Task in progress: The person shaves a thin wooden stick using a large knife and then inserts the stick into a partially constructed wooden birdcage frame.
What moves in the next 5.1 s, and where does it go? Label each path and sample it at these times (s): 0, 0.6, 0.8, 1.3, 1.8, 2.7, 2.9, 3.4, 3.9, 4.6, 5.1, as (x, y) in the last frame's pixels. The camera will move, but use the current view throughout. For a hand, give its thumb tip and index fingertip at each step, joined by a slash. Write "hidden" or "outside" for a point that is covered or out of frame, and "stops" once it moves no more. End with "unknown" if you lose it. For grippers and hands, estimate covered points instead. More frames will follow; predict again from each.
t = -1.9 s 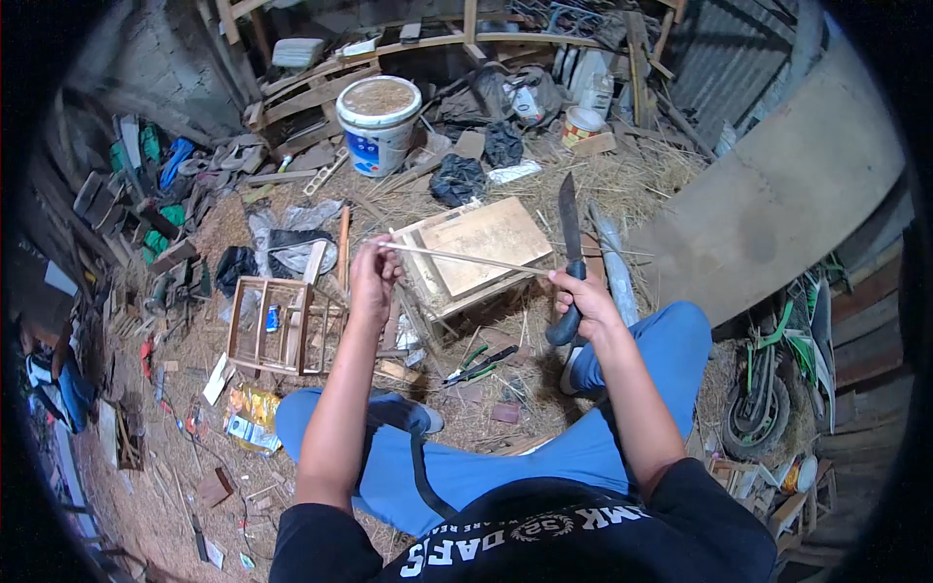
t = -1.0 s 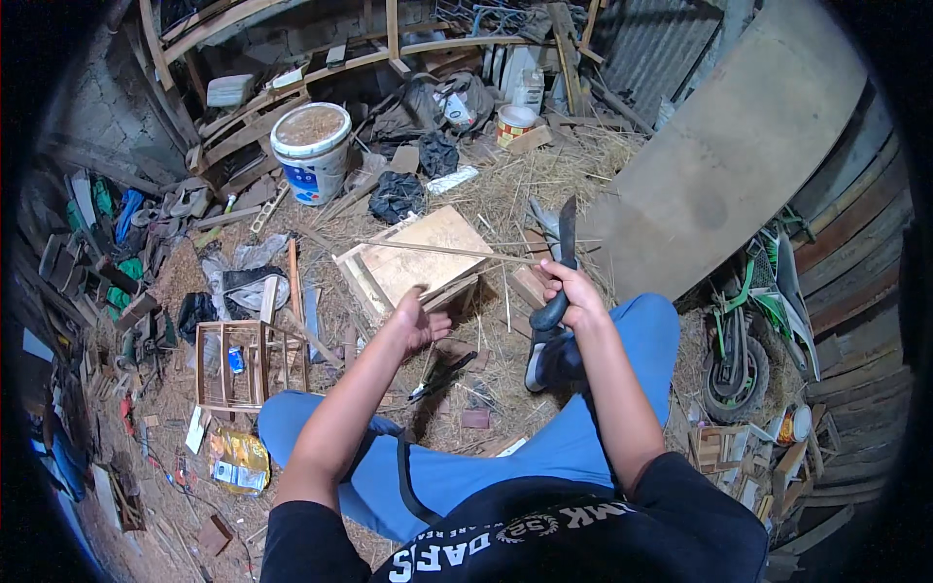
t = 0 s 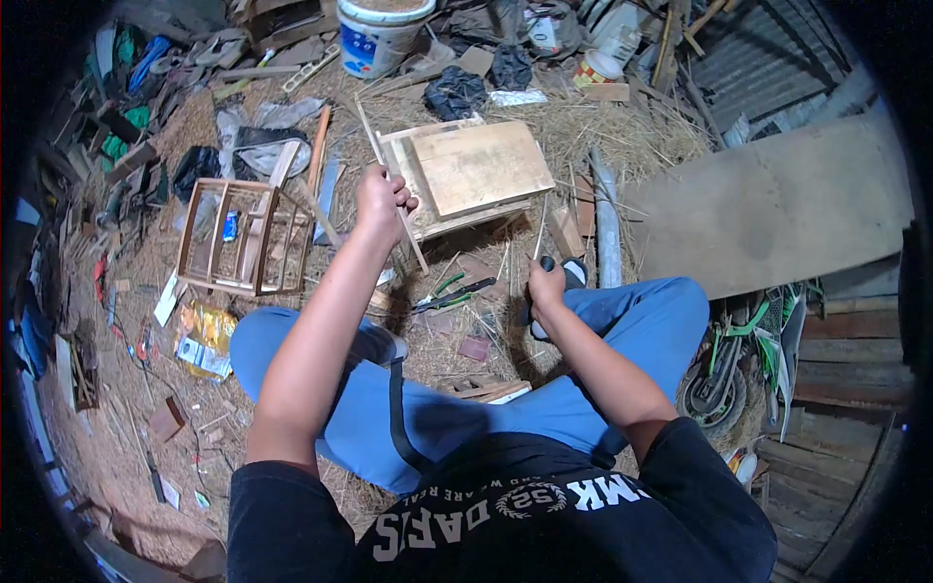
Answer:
thin wooden stick: (391, 181) (402, 181) (412, 190) (421, 190) (425, 174) (502, 269) (500, 305) (549, 348) (608, 349) (593, 445) (539, 506)
machete with curved black handle: (545, 265) (510, 256) (518, 265) stops
knife with silver blade: (461, 293) (461, 293) (461, 293) (477, 279) (496, 263) (559, 222) (637, 152) (644, 212) (592, 330) (706, 132) (531, 402)
left hand: (385, 165)/(392, 171) (403, 176)/(402, 176) (415, 179)/(414, 181) (420, 186)/(425, 184) (426, 171)/(428, 171) (490, 318)/(507, 294) (496, 336)/(502, 321) (574, 327)/(575, 327) (602, 383)/(602, 360) (594, 462)/(581, 466) (571, 454)/(581, 446)
right hand: (530, 262)/(532, 266) (506, 269)/(518, 262) (482, 296)/(479, 286) (484, 299)/(478, 286) (519, 274)/(521, 256) (603, 268)/(626, 242) (637, 234)/(632, 214) (646, 266)/(624, 256) (648, 373)/(670, 328) (715, 162)/(697, 175) (608, 446)/(628, 386)

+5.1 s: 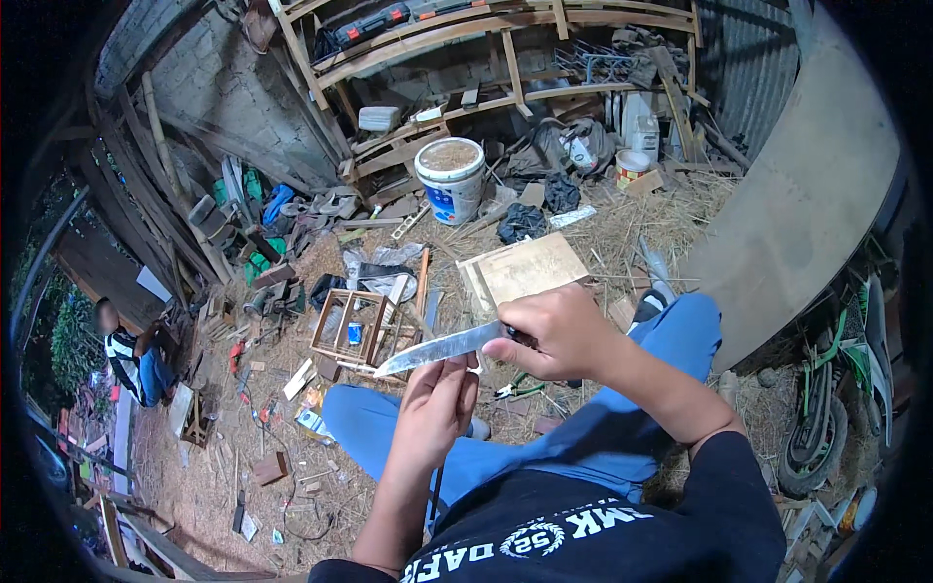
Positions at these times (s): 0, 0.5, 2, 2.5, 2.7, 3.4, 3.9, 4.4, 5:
thin wooden stick: (455, 401) hidden (448, 393) (433, 411) (449, 420) (438, 420) (459, 424) (454, 412) (466, 406)
knife with silver blade: (459, 344) (540, 236) (468, 302) (523, 256) (451, 339) (519, 268) (459, 359) (579, 227) (466, 367)
left hand: (459, 350)/(479, 360) (489, 400)/(503, 410) (452, 341)/(470, 358) (426, 358)/(441, 376) (452, 350)/(466, 361) (441, 354)/(456, 381) (461, 359)/(479, 374) (460, 368)/(472, 386) (476, 371)/(486, 374)
right hand: (489, 353)/(525, 335) (547, 238)/(561, 247) (487, 316)/(531, 295) (535, 269)/(533, 268) (478, 349)/(513, 336) (529, 278)/(535, 283) (488, 365)/(528, 343) (591, 242)/(585, 245) (491, 374)/(534, 354)

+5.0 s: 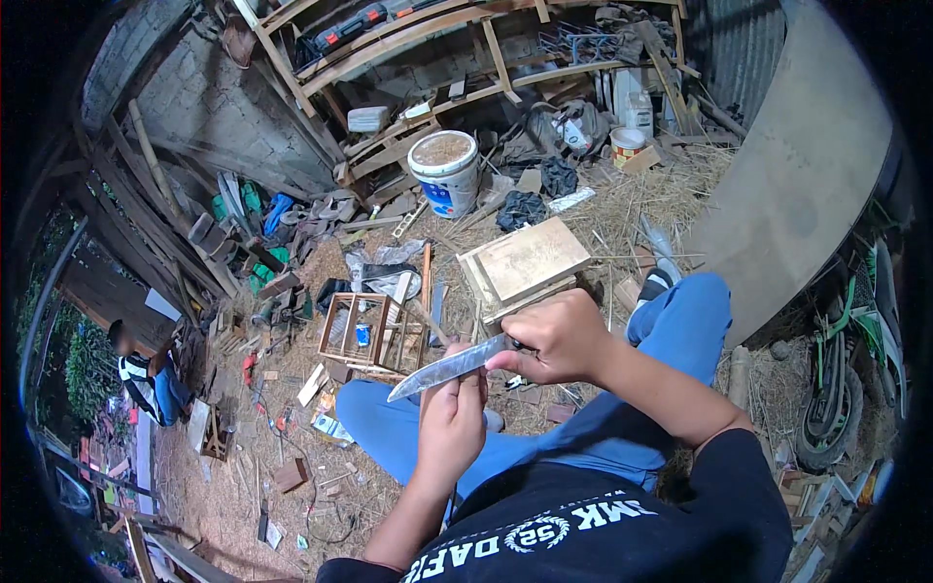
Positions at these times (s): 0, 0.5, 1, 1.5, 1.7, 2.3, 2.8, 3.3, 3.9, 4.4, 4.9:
thin wooden stick: (466, 401) (459, 389) (476, 397) (478, 385) (488, 351) (476, 382) (478, 363) (461, 386) (474, 371) (478, 377) (487, 377)
knife with silver blade: (464, 361) (488, 319) (481, 345) (478, 358) (476, 370) (588, 169) (468, 363) (577, 181) (461, 374) (486, 332) (491, 345)
left hand: (475, 365)/(485, 368) (459, 362)/(472, 375) (478, 385)/(489, 384) (479, 374)/(488, 370) (488, 384)/(495, 377) (473, 390)/(484, 404) (479, 381)/(485, 386) (460, 396)/(472, 404) (474, 386)/(484, 387) (476, 367)/(489, 380) (489, 384)/(499, 383)
right hand: (489, 368)/(532, 344) (514, 317)/(547, 316) (505, 348)/(537, 331) (504, 366)/(545, 343) (502, 378)/(545, 347) (589, 208)/(604, 231) (493, 374)/(539, 347) (587, 203)/(594, 213) (486, 380)/(528, 348) (517, 342)/(542, 336) (514, 351)/(557, 324)

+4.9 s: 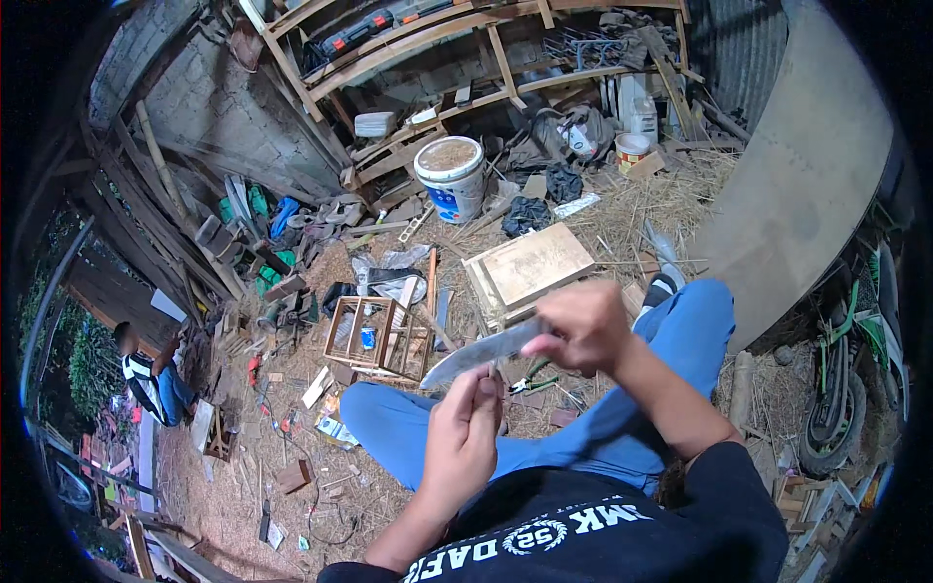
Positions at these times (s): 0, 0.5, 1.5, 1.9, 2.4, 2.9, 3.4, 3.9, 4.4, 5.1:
thin wooden stick: (490, 379) (499, 365) (409, 331) (419, 332) (436, 271) (477, 264) (471, 254) (468, 252) (470, 254) (476, 253)
knife with silver blade: (494, 347) (491, 360) (514, 280) (477, 318) (490, 267) (498, 238) (470, 227) (471, 233) (476, 246) (515, 263)
left hand: (492, 386)/(501, 385) (497, 378)/(508, 386) (414, 339)/(416, 332) (386, 326)/(383, 318) (404, 248)/(404, 242) (461, 237)/(460, 236) (463, 235)/(461, 236) (464, 238)/(461, 239) (463, 241)/(461, 242) (455, 240)/(454, 242)
right hand: (517, 353)/(560, 328) (521, 362)/(550, 342) (524, 308)/(523, 335) (473, 365)/(475, 359) (494, 295)/(496, 294) (506, 260)/(509, 268) (480, 250)/(486, 260) (477, 258)/(485, 265) (482, 270)/(493, 274) (519, 284)/(524, 297)

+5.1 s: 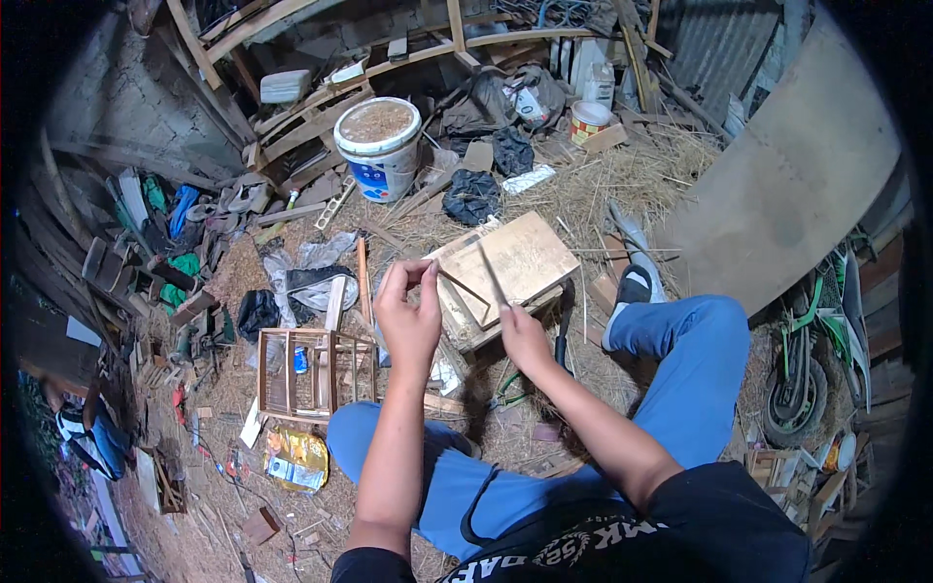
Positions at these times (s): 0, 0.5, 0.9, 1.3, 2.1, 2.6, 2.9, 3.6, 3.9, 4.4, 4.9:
knife with silver blade: (493, 277) (432, 261) (429, 273) (433, 284) (461, 291) (464, 299) (510, 327) (469, 302) (481, 311) (469, 292) (504, 314)
left hand: (430, 268)/(427, 270) (429, 283)/(428, 276) (424, 289)/(423, 282) (425, 296)/(424, 289) (432, 287)/(427, 274) (430, 287)/(425, 282) (443, 281)/(437, 271) (430, 280)/(423, 273) (419, 276)/(413, 270) (432, 282)/(438, 275) (455, 275)/(457, 266)
right hand: (503, 307)/(506, 319) (453, 298)/(461, 309) (450, 311)/(463, 320) (454, 321)/(470, 328) (471, 321)/(480, 331) (475, 325)/(488, 330) (519, 350)/(528, 357) (480, 326)/(489, 331) (496, 336)/(505, 341) (479, 317)/(488, 323) (515, 339)/(522, 347)

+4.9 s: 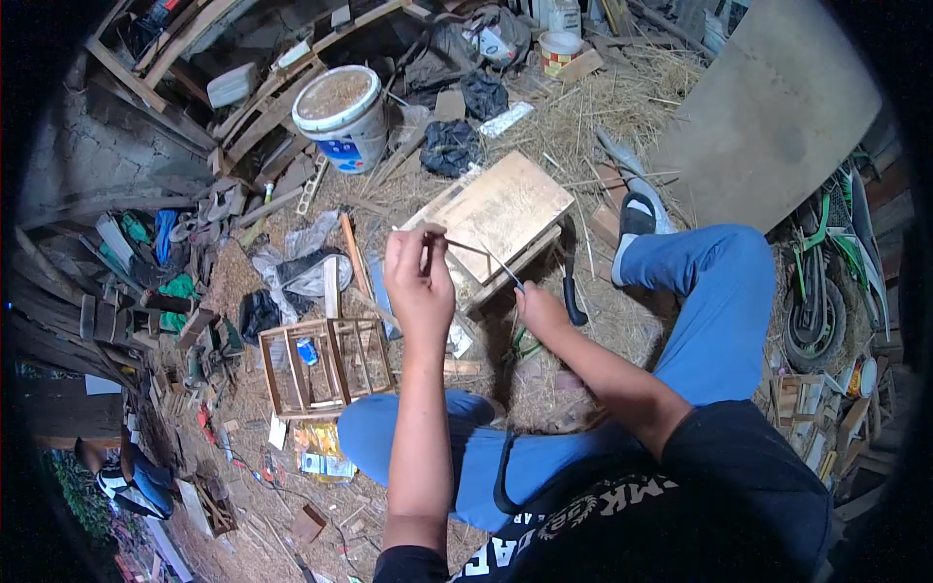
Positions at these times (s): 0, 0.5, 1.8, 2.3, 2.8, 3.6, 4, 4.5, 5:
thin wooden stick: (464, 245) (454, 244) (446, 250) (453, 248) (463, 255) (450, 252) (449, 248) (423, 268) (413, 273)
knife with silver blade: (503, 267) (450, 239) (449, 248) (474, 237) (478, 261) (460, 252) (510, 262) (505, 273) (499, 274)
left hand: (437, 240)/(437, 229) (419, 239)/(421, 228) (415, 252)/(418, 243) (422, 247)/(426, 236) (435, 254)/(440, 243) (410, 248)/(414, 240) (403, 243)/(406, 235) (371, 277)/(364, 265) (469, 255)/(465, 237)
right hand: (519, 291)/(528, 298) (466, 270)/(478, 277) (465, 275)/(478, 278) (487, 263)/(496, 274) (496, 284)/(508, 289) (474, 279)/(486, 285) (517, 277)/(526, 291) (510, 287)/(521, 292) (508, 290)/(519, 295)

